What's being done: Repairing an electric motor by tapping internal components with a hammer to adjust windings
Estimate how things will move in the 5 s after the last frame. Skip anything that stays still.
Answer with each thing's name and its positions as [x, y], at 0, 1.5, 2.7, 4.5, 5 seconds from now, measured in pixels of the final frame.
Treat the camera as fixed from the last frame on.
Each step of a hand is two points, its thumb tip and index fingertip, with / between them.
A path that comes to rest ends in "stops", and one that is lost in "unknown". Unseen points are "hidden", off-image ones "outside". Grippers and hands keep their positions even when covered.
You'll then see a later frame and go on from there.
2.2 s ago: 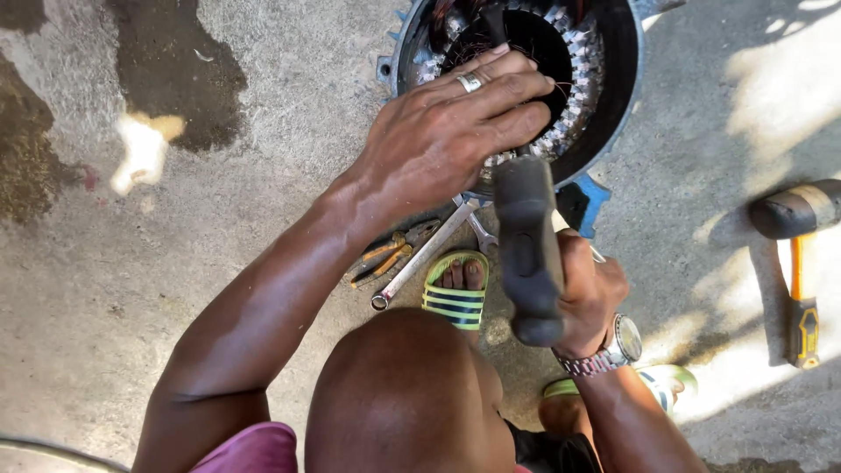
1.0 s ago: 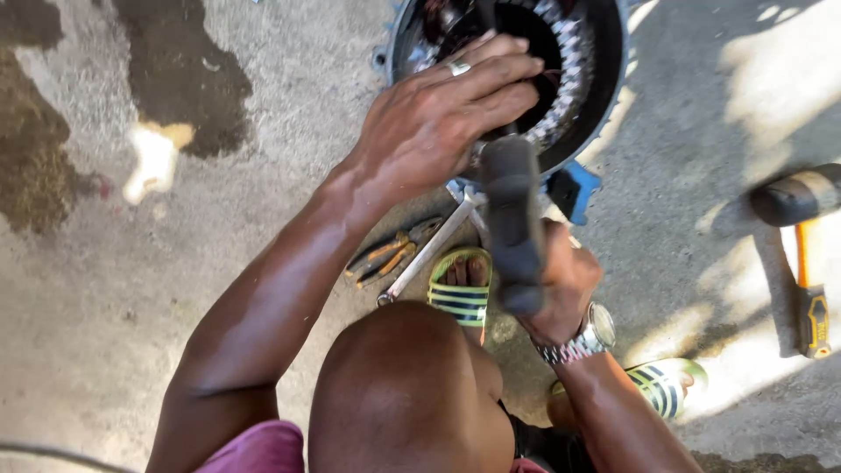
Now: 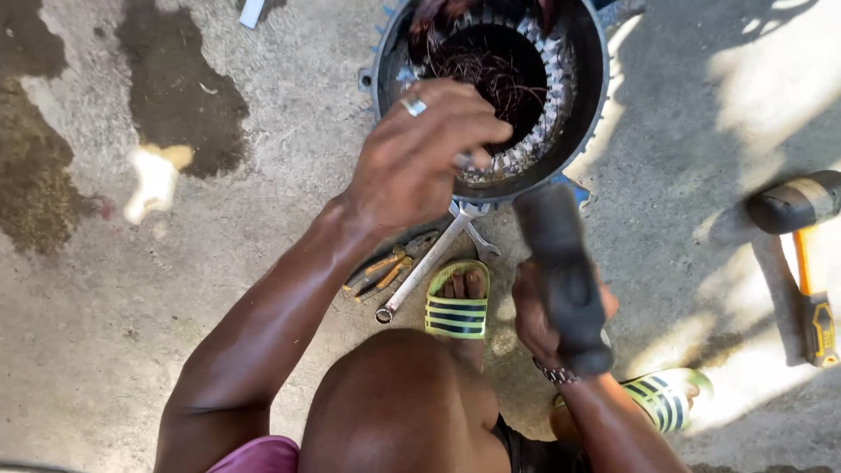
ball-peen hammer: [565, 276] [716, 214] [596, 257] [571, 215] [640, 288]
steel chisel: [453, 147] [478, 77] [465, 77] [491, 88] [500, 79]
left hand: [474, 128]/[495, 124] [515, 137]/[541, 131] [507, 144]/[535, 127] [508, 116]/[531, 94] [491, 113]/[536, 98]
right hand: [559, 262]/[525, 280] [647, 224]/[645, 236] [558, 268]/[544, 259] [538, 243]/[535, 244] [564, 281]/[549, 283]

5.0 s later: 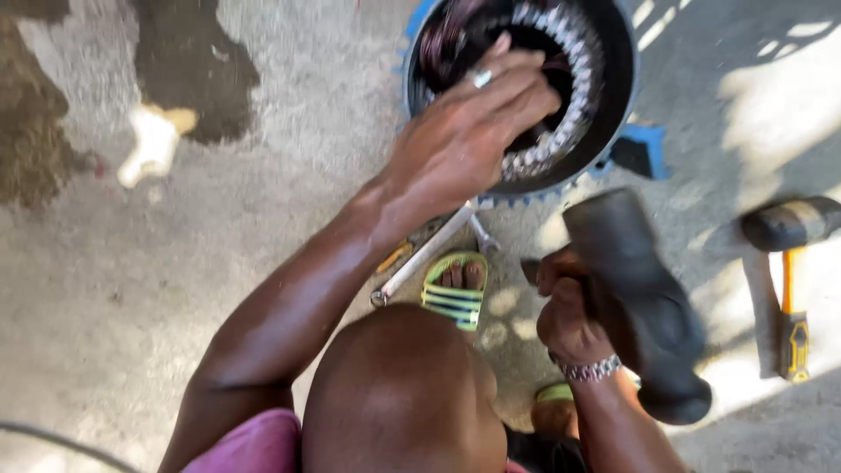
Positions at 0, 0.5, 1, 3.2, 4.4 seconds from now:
ball-peen hammer: [631, 302] [598, 253] [620, 258] [599, 330] [627, 232]
steel chisel: [510, 89] [478, 83] [481, 72] [506, 96] [327, 29]
left hand: [498, 122]/[543, 111] [511, 140]/[527, 136] [510, 152]/[531, 143] [497, 117]/[543, 110] outside/[368, 12]
right hand: [557, 291]/[542, 293] [576, 265]/[563, 264] [568, 272]/[565, 269] [563, 283]/[570, 278] [572, 242]/[587, 243]

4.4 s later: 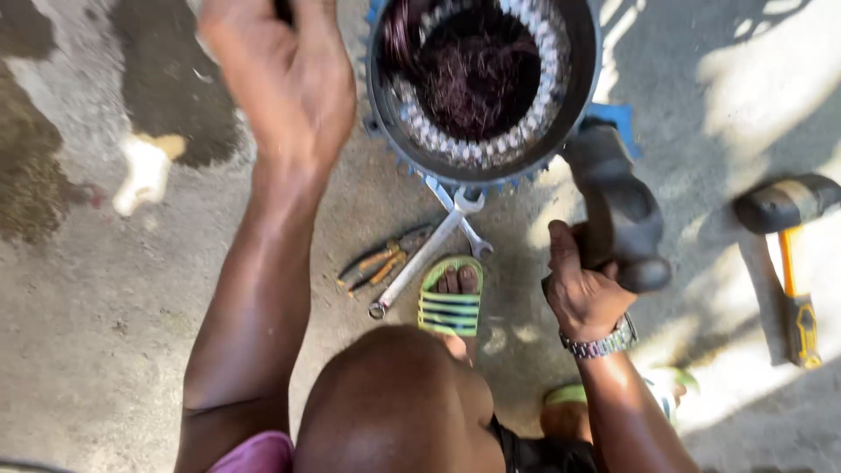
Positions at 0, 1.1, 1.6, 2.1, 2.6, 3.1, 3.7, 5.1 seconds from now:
ball-peen hammer: [618, 210] [759, 190] [783, 190] [796, 204] [797, 209] [798, 215] [800, 230] [773, 223]
steel chisel: [282, 13] hidden hidden [408, 28] [379, 68] [371, 60] [381, 84] [366, 71]
blue electric motor stator with copper windings: [482, 68] [490, 87] [489, 83] [488, 80] [501, 80] [488, 84] [491, 88] [503, 97]
left hand: outside [454, 23]/outside unknown
right hand: [562, 224]/[577, 224] [664, 195]/[697, 254] [685, 195]/[711, 218] [710, 197]/[737, 210] [721, 190]/[741, 207] [728, 196]/[744, 213] [749, 194]/[757, 216] [729, 184]/[725, 209]

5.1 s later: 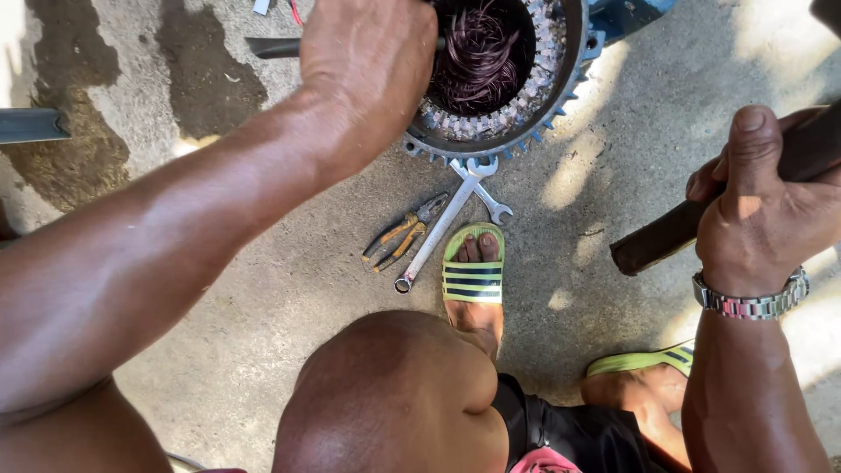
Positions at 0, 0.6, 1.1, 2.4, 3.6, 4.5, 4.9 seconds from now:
ball-peen hammer: [815, 145] [810, 145] [774, 112] [697, 52] [722, 36] [727, 41] [715, 61]
steel chisel: [335, 47] [430, 35] [537, 21] [476, 54] [471, 52] [471, 46] [470, 40]
blue electric motor stator with copper windings: [480, 50] [472, 50] [472, 50] [438, 30] [427, 34] [445, 25] [447, 17]
left hand: [388, 36]/[366, 43] [394, 17]/[382, 26] [508, 36]/outside [495, 62]/[496, 8] [489, 52]/[474, 20] [521, 89]/[545, 50] [501, 79]/[525, 52]
right hand: [753, 106]/[755, 137] [737, 118]/[751, 143] [696, 107]/[725, 127] [688, 103]/[688, 93] [740, 73]/[708, 85] [710, 90]/[684, 91] [678, 106]/[664, 107]

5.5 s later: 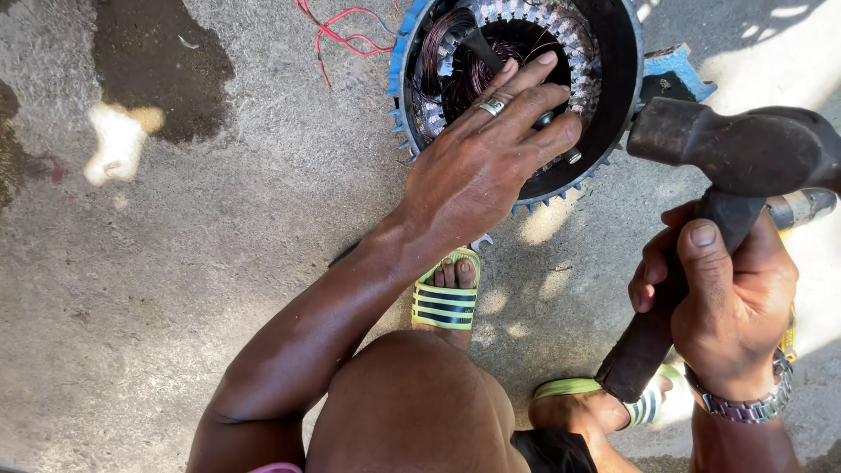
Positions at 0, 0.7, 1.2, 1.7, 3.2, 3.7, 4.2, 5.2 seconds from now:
ball-peen hammer: [736, 191] [713, 210] [615, 270] [571, 237] [549, 248] [567, 230] [577, 250] [588, 237]
steel chisel: [519, 100] [514, 102] [518, 102] [503, 106] [506, 99] [502, 104] [500, 104] [509, 91]
left hand: [542, 144]/[566, 129] [515, 142]/[554, 122] [527, 143]/[560, 124] [515, 132]/[556, 113] [516, 122]/[546, 104] [510, 127]/[539, 111] [510, 110]/[541, 109] [514, 128]/[540, 122]
right hand: [702, 224]/[678, 220] [640, 242]/[642, 229] [572, 269]/[561, 257] [611, 261]/[594, 248] [530, 275]/[557, 261] [569, 257]/[572, 250] [550, 271]/[556, 253] [553, 254]/[557, 256]

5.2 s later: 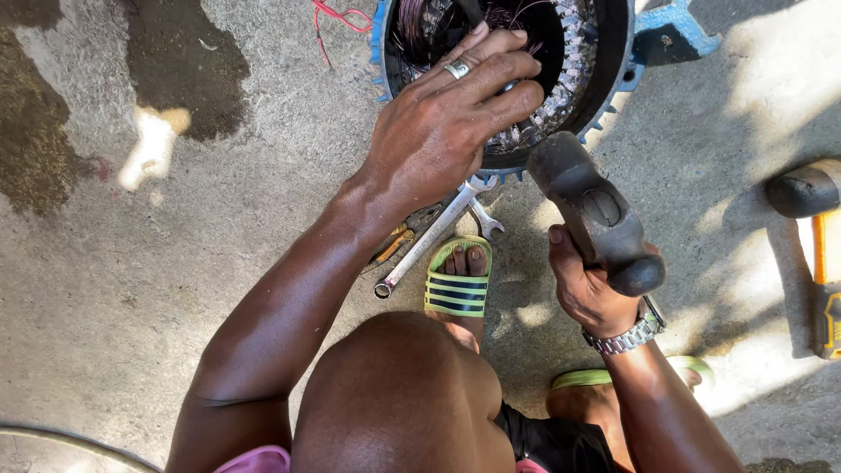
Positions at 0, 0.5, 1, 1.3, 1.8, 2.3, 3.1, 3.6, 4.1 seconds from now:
ball-peen hammer: [594, 214] [601, 226] [575, 211] [565, 211] [569, 227] [607, 267] [572, 229] [555, 195] [576, 222]
left hand: [504, 103]/[529, 95] [509, 105]/[529, 96] [504, 103]/[531, 93] [505, 96]/[533, 88] [499, 96]/[533, 79] [491, 87]/[535, 75] [497, 89]/[534, 75] [508, 89]/[534, 73] [496, 68]/[528, 72]
right hand: [557, 233]/[562, 235] [562, 235]/[571, 216] [536, 236]/[566, 221] [539, 244]/[565, 236] [545, 246]/[562, 233] [549, 227]/[568, 239] [532, 234]/[574, 241] [535, 233]/[561, 220] [542, 248]/[561, 224]

